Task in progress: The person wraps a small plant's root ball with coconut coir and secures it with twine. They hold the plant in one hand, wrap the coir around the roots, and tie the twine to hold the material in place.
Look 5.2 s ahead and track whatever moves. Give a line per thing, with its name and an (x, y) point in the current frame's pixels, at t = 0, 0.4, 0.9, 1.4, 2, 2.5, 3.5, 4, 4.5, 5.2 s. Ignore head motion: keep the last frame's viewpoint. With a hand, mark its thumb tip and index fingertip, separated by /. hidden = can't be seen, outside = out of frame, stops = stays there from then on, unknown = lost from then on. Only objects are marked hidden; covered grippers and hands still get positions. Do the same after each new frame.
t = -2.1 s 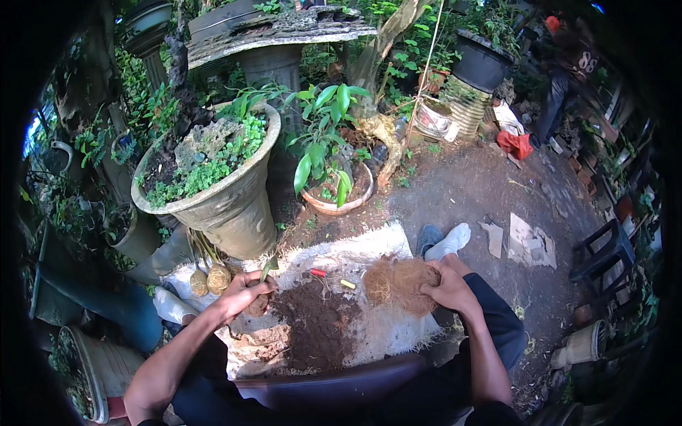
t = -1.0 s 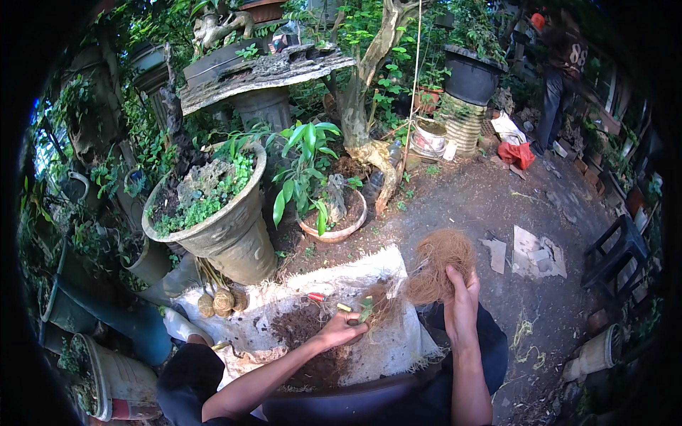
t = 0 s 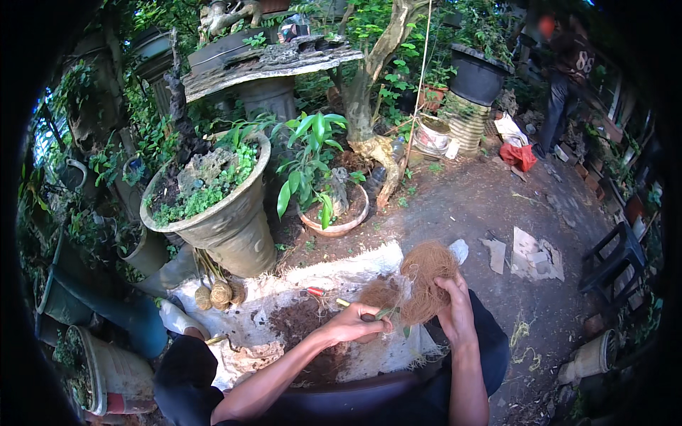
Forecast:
small variegated plant with soil root ball: (373, 319) (347, 312) (354, 288) (364, 314) (315, 305) (287, 280) (350, 296) (375, 295) (349, 302) (324, 271)
large clump of brown coconut coir: (426, 279) (467, 264) (444, 262) (400, 284) (364, 290) (365, 287) (369, 295) (345, 296) (338, 300) (336, 306)
left hand: (387, 327)/(391, 328) (361, 314)/(360, 313) (361, 286)/(355, 277) (362, 277)/(379, 282) (342, 300)/(342, 301) (300, 283)/(286, 261) (361, 314)/(358, 280) (293, 279)/(289, 264) (327, 288)/(333, 275) (322, 286)/(336, 280)
right hand: (439, 279)/(436, 261) (478, 268)/(485, 250) (448, 271)/(464, 247) (396, 312)/(421, 260) (380, 299)/(383, 274) (375, 301)/(390, 278) (369, 305)/(365, 297) (388, 292)/(370, 283) (350, 302)/(348, 290) (336, 295)/(339, 278)

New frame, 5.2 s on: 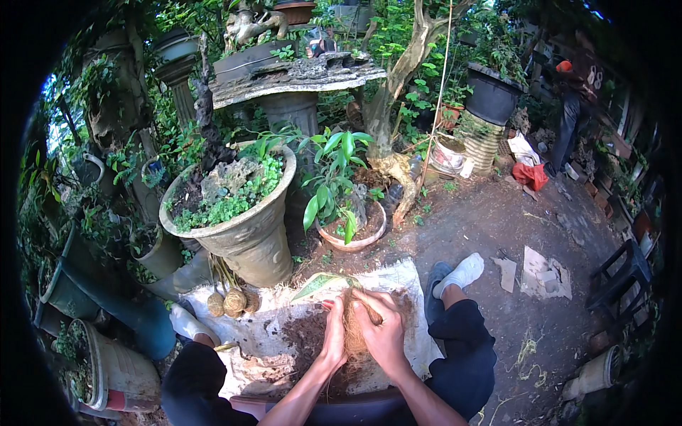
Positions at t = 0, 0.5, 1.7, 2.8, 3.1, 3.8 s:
small variegated plant with soil root ball: (346, 284) (321, 287) (365, 274) (353, 284) (352, 281) (340, 282)
large clump of brown coconut coir: (356, 319) (348, 317) (383, 311) (354, 326) (350, 328) (350, 319)
left hand: (343, 299)/(356, 294) (344, 296)/(348, 292) (386, 319)/(375, 287) (340, 309)/(346, 295) (345, 314)/(345, 297) (364, 314)/(350, 301)
right hand: (358, 309)/(361, 292) (372, 307)/(389, 275) (406, 301)/(378, 292) (370, 307)/(368, 289) (369, 310)/(370, 302) (376, 305)/(359, 300)

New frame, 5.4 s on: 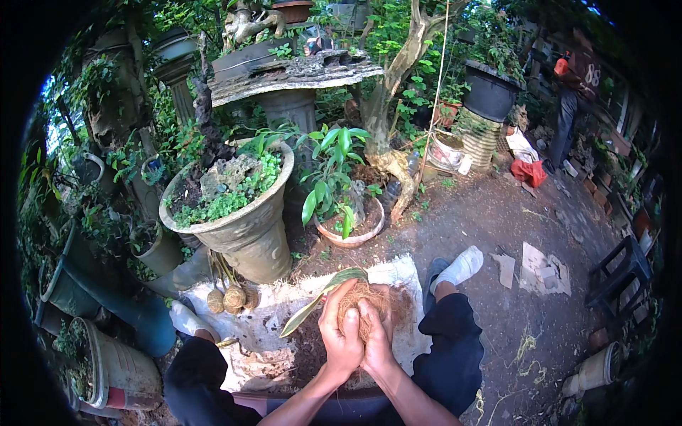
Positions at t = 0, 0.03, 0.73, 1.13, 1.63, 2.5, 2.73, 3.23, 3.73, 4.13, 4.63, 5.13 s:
small variegated plant with soil root ball: (341, 280) (339, 275) (320, 260) (361, 253) (445, 266) (447, 302) (437, 304) (429, 313) (444, 308) (446, 315) (434, 284) (354, 304)
large clump of brown coconut coir: (360, 306) (360, 301) (339, 303) (367, 293) (420, 285) (405, 297) (393, 302) (391, 305) (403, 298) (407, 299) (387, 302) hidden
left hand: (351, 305)/(347, 279) (351, 303)/(346, 278) (331, 285)/(326, 273) (379, 290)/(372, 273) (425, 291)/(420, 254) (400, 318)/(388, 274) (391, 327)/(372, 273) (390, 325)/(354, 273) (385, 321)/(380, 315) (385, 327)/(394, 308) (349, 296)/(353, 280) (330, 296)/(350, 287)
right hand: (359, 300)/(361, 289) (357, 298)/(359, 288) (389, 284)/(367, 271) (391, 273)/(371, 275) (427, 274)/(415, 271) (427, 276)/(409, 272) (418, 279)/(399, 275) (411, 285)/(391, 284) (427, 282)/(406, 277) (434, 286)/(412, 279) (400, 279)/(384, 279) (339, 310)/(349, 297)

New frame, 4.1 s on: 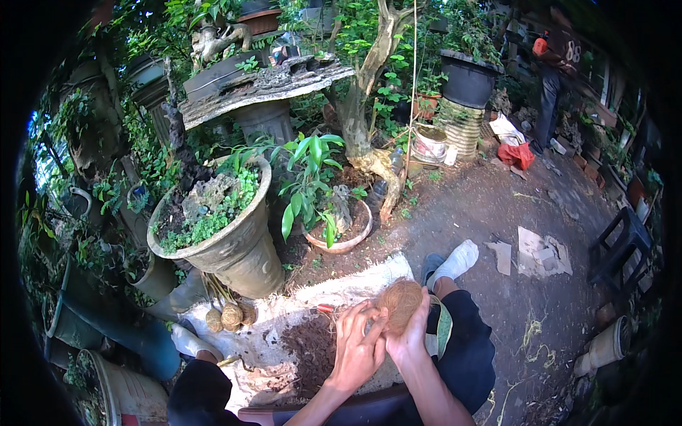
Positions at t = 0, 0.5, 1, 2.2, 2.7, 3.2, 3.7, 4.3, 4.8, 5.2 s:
small variegated plant with soil root ball: (441, 317) (425, 289) (346, 317) (311, 308) (235, 306) (234, 305) (227, 305) (220, 303) (251, 292) (264, 292)
large clump of brown coconut coir: (400, 306) (378, 312) hidden (348, 331) (277, 311) (273, 316) (269, 315) (269, 310) (296, 313) (310, 320)
small spool of yellow twine: (351, 317) (351, 317) (351, 317) (351, 317) (351, 317) (356, 318) (356, 289) (356, 270) (350, 254) (354, 283)
left hand: (379, 337)/(386, 317) (338, 310)/(341, 294) (320, 311)/(340, 300) (335, 314)/(336, 307) (252, 296)/(270, 294) (247, 302)/(262, 299) (243, 301)/(257, 297) (242, 295)/(254, 290) (270, 294)/(292, 290) (285, 297)/(308, 293)
right hand: (426, 290)/(403, 284) (388, 288)/(373, 289) (331, 325)/(339, 310) (362, 299)/(348, 293) (386, 312)/(380, 309) (359, 319)/(360, 318) (354, 294)/(358, 290) (353, 281)/(356, 275) (352, 260)/(349, 252) (337, 266)/(336, 267)

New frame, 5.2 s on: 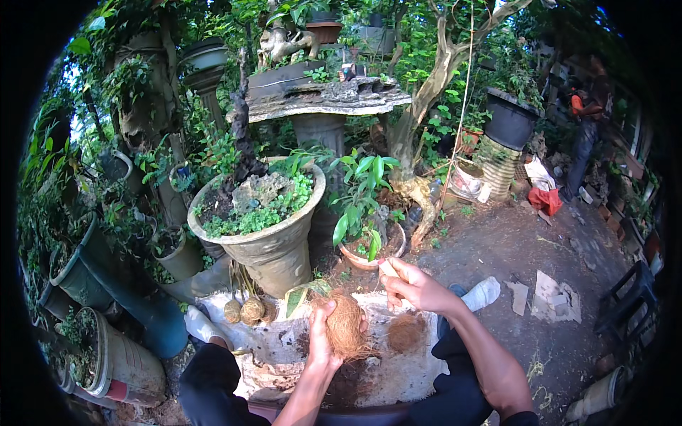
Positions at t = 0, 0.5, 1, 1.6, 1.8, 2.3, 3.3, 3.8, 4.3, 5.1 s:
small variegated plant with soil root ball: (305, 292) (298, 291) (282, 294) (276, 296) (257, 304) (295, 293) (309, 285) (312, 286) (324, 287) (332, 300)
large clump of brown coconut coir: (344, 325) (334, 320) (319, 315) (315, 314) (303, 309) (329, 303) (347, 296) (351, 299) (366, 306) (380, 318)
small spool of yellow twine: (393, 296) (382, 276) (378, 281) (387, 269) (382, 330) (343, 331) (370, 317) (377, 319) (403, 292) (388, 278)
left hand: (326, 300)/(346, 300) (317, 298)/(335, 298) (298, 294)/(314, 293) (292, 294)/(308, 293) (276, 294)/(292, 291) (290, 301)/(334, 296) (345, 303)/(332, 280) (373, 325)/(345, 283) (377, 324)/(353, 290) (388, 336)/(361, 293)
right hand: (380, 278)/(378, 279) (363, 293)/(357, 275) (378, 280)/(374, 267) (389, 264)/(384, 264) (381, 325)/(382, 332) (333, 325)/(330, 334) (363, 316)/(362, 324) (363, 309)/(357, 319) (384, 303)/(380, 303) (372, 283)/(372, 286)

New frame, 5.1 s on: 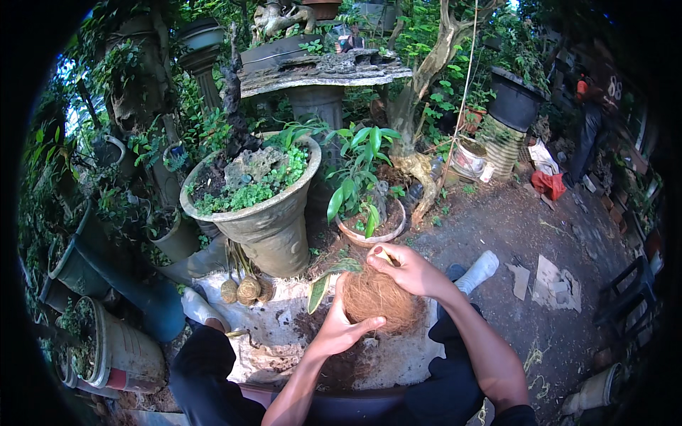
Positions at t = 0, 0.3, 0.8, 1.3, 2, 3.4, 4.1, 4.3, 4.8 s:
small variegated plant with soil root ball: (326, 278) (323, 282) (320, 287) (284, 287) (279, 193) (284, 264) (306, 271) (307, 275) (288, 275)
large clump of brown coconut coir: (376, 298) (374, 298) (374, 304) (322, 270) (340, 195) (324, 284) (335, 305) (342, 309) (335, 303)
small spool of yellow twine: (386, 256) (381, 259) (379, 258) (364, 273) (359, 268) (362, 277) (388, 258) (382, 260) hidden
left hand: (385, 318)/(357, 271) (384, 319)/(366, 278) (379, 327)/(370, 291) (311, 276)/(315, 258) (347, 196)/(348, 189) (333, 307)/(321, 267) (339, 327)/(335, 287) (343, 334)/(341, 292) (339, 321)/(336, 282)
right hand: (368, 261)/(369, 264) (362, 263)/(362, 265) (366, 261)/(361, 265) (350, 279)/(347, 278) (348, 272)/(349, 263) (347, 288)/(342, 288) (371, 261)/(364, 266) (362, 262)/(360, 265) (340, 285)/(328, 286)

